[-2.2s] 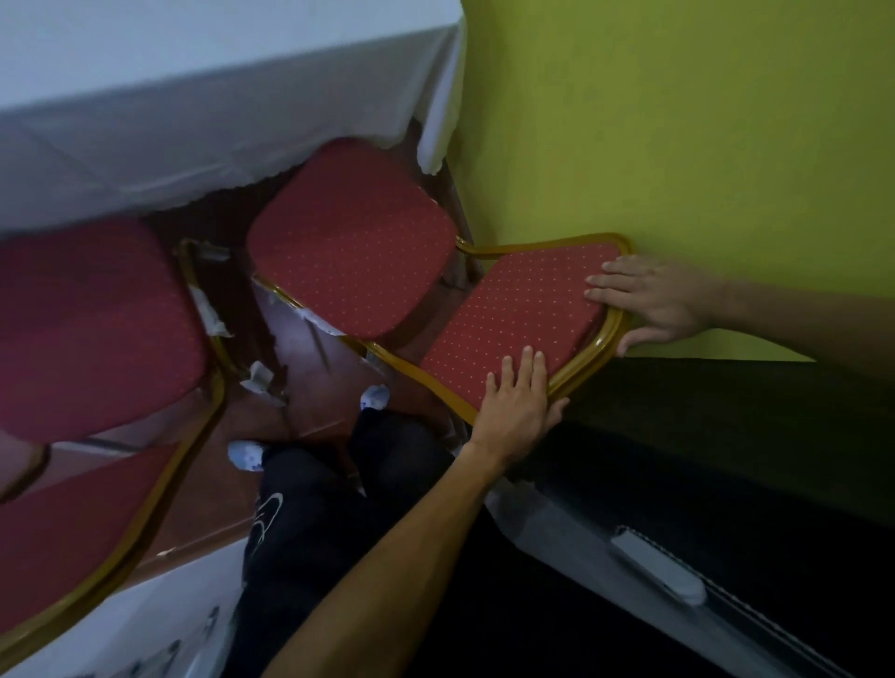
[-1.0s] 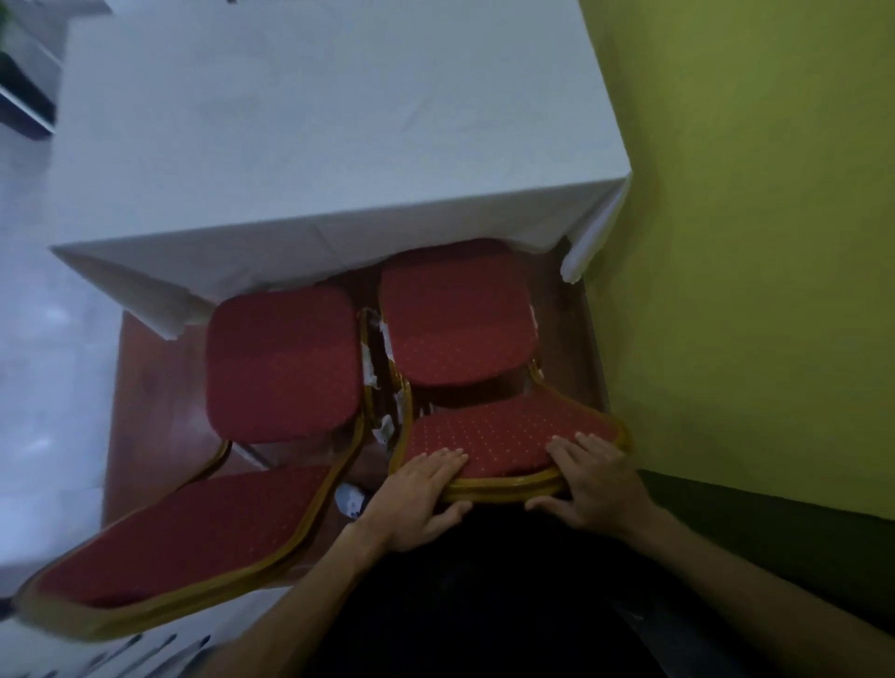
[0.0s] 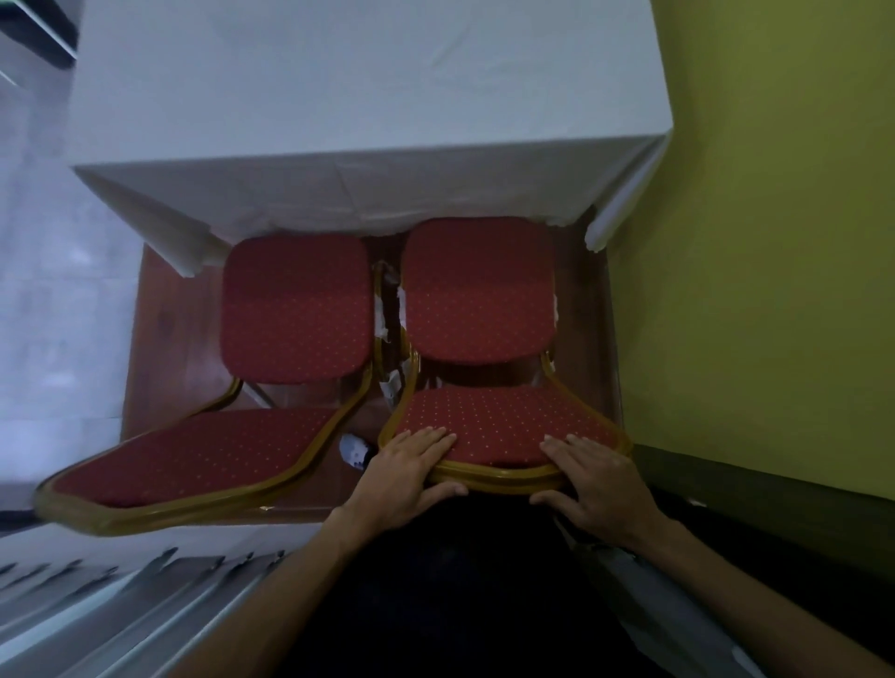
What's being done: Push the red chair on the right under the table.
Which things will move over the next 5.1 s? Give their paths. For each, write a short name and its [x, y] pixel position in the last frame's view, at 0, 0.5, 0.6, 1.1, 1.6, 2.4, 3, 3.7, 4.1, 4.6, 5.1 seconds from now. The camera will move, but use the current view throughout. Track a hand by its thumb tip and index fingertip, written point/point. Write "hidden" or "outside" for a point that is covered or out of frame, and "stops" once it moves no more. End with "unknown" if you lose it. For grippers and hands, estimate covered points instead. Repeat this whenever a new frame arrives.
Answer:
red padded chair with gold frame: [484, 355] [484, 361] [485, 359] [485, 355] [487, 354] [489, 353] [503, 346] stops
left hand: [464, 487]/[452, 432] [474, 496]/[451, 447] [476, 496]/[451, 449] [490, 488]/[460, 441] [482, 489]/[464, 433] [473, 494]/[462, 431] [321, 475]/[324, 414] [119, 534]/[157, 466] [119, 504]/[157, 446] [122, 501]/[157, 439] [136, 507]/[166, 441]
right hand: [533, 496]/[547, 446] [537, 508]/[535, 443] [540, 507]/[535, 443] [551, 493]/[549, 434] [549, 496]/[548, 434] [540, 494]/[541, 431] [387, 477]/[400, 420] [202, 516]/[218, 467] [202, 489]/[231, 455] [188, 490]/[221, 442] [205, 486]/[243, 465]

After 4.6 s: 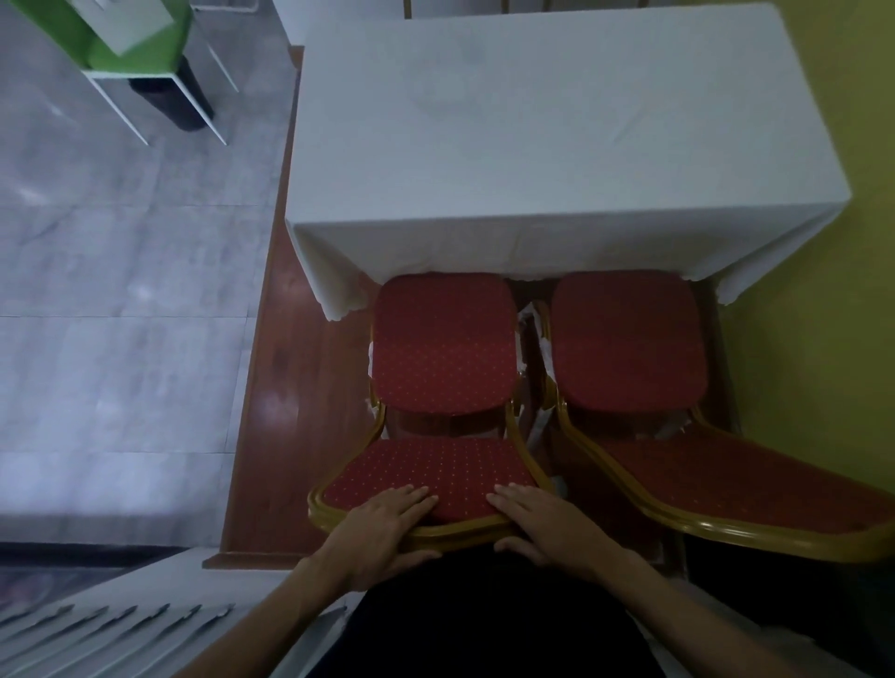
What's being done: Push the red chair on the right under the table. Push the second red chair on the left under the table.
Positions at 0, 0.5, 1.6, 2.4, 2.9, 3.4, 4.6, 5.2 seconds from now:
left hand: [439, 550]/[437, 487] [456, 556]/[446, 489] [284, 479]/[311, 431] [114, 274]/[139, 244] [100, 109]/[122, 81] outside outside outside
right hand: [493, 541]/[487, 491] [505, 537]/[506, 515] [329, 479]/[361, 449] [175, 252]/[218, 265] [180, 98]/[241, 100] outside outside outside

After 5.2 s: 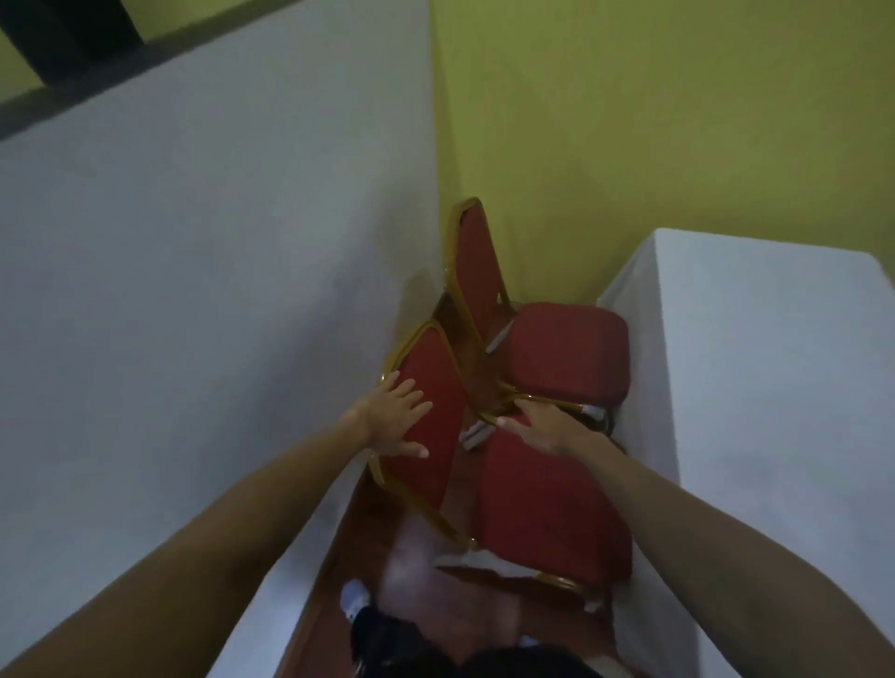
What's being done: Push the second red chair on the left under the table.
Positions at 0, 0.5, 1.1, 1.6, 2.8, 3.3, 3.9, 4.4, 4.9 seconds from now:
red padded chair with gold frame: [524, 328] [524, 328] [524, 328] [524, 328] [509, 290] [511, 290] [512, 293] [515, 293] [533, 293]
left hand: [431, 451]/[431, 396] [369, 400]/[411, 375] [393, 338]/[435, 320] [435, 265]/[468, 264] [450, 209]/[472, 218] [456, 207]/[475, 218] [455, 209]/[472, 222] [458, 209]/[476, 221] [477, 213]/[495, 224]
right hand: [498, 415]/[518, 410] [425, 411]/[458, 423] [451, 354]/[478, 374] [458, 289]/[480, 314] [444, 230]/[467, 260] [442, 233]/[465, 254] [441, 236]/[459, 257] [445, 239]/[466, 258] [468, 237]/[488, 257]

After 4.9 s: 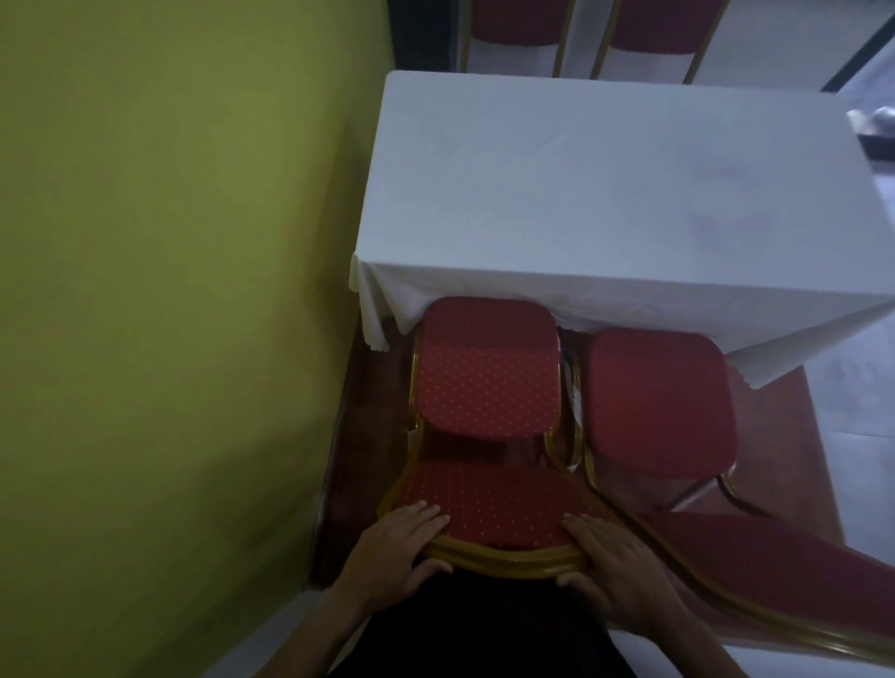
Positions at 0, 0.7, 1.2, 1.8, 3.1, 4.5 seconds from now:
red padded chair with gold frame: [487, 433] [489, 419] [497, 422] [499, 413] [505, 387] [512, 389]
left hand: [451, 566]/[446, 518] [461, 536]/[457, 494] [470, 540]/[468, 494] [477, 523]/[467, 480] [492, 468]/[478, 432] [707, 518]/[656, 436]
right hand: [561, 574]/[567, 521] [568, 543]/[576, 495] [580, 548]/[590, 508] [585, 529]/[588, 489] [590, 474]/[592, 437] [782, 522]/[767, 452]

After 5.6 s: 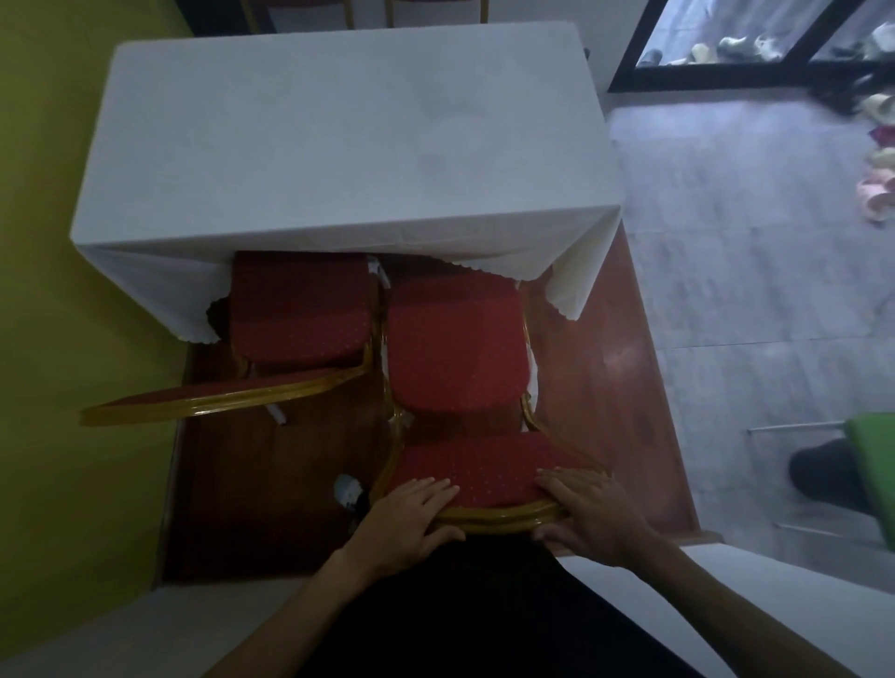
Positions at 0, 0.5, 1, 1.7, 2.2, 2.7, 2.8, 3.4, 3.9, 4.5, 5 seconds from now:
red padded chair with gold frame: [466, 405] [465, 399] [467, 374] [467, 349] [463, 338] stops
left hand: [465, 532]/[456, 484] [461, 511]/[451, 470] [462, 456]/[456, 420] [477, 398]/[466, 373] [467, 368]/[455, 349] [473, 374]/[457, 346] [473, 372]/[457, 345] [470, 377]/[455, 351] [468, 375]/[450, 346] [469, 348]/[456, 320] [541, 296]/[519, 274]
right hand: [534, 532]/[538, 480] [530, 507]/[537, 467] [530, 454]/[538, 421] [539, 396]/[549, 371] [529, 366]/[539, 348] [529, 364]/[539, 346] [529, 365]/[539, 346] [526, 368]/[544, 354] [525, 373]/[536, 343] [528, 361]/[536, 332] [605, 301]/[605, 291]

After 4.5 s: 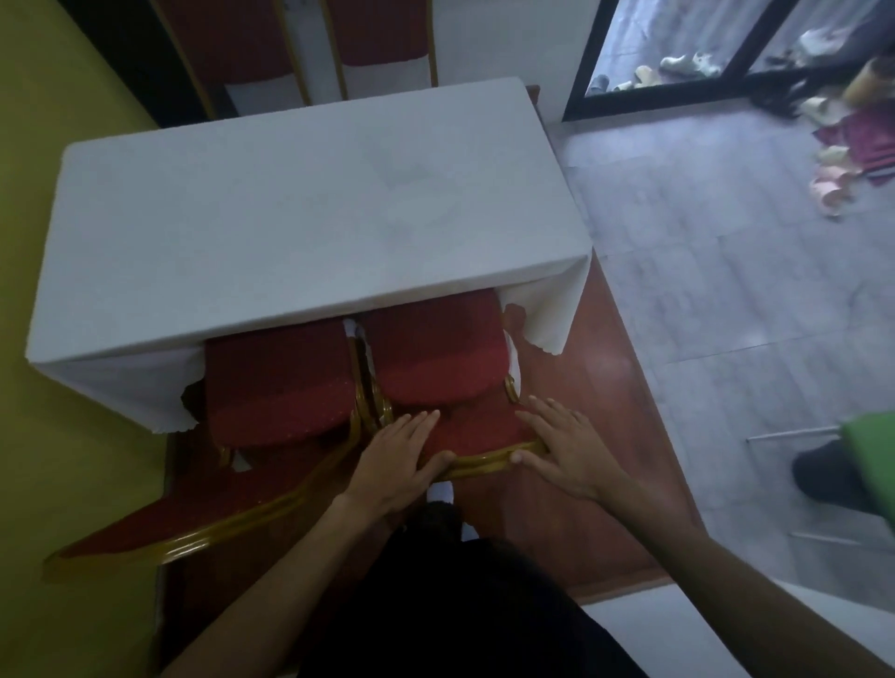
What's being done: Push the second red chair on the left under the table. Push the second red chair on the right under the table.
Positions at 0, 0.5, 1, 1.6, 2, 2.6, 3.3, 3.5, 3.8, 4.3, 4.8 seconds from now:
left hand: [450, 449]/[435, 410] [518, 380]/[494, 350] [636, 295]/[581, 285] [611, 149]/[572, 142] [575, 89]/[539, 89] [567, 5]/[525, 36] outside outside outside outside outside
right hand: [513, 452]/[519, 411] [584, 377]/[583, 357] [682, 274]/[663, 261] [669, 101]/[653, 101] [628, 43]/[617, 46] outside outside outside outside outside outside

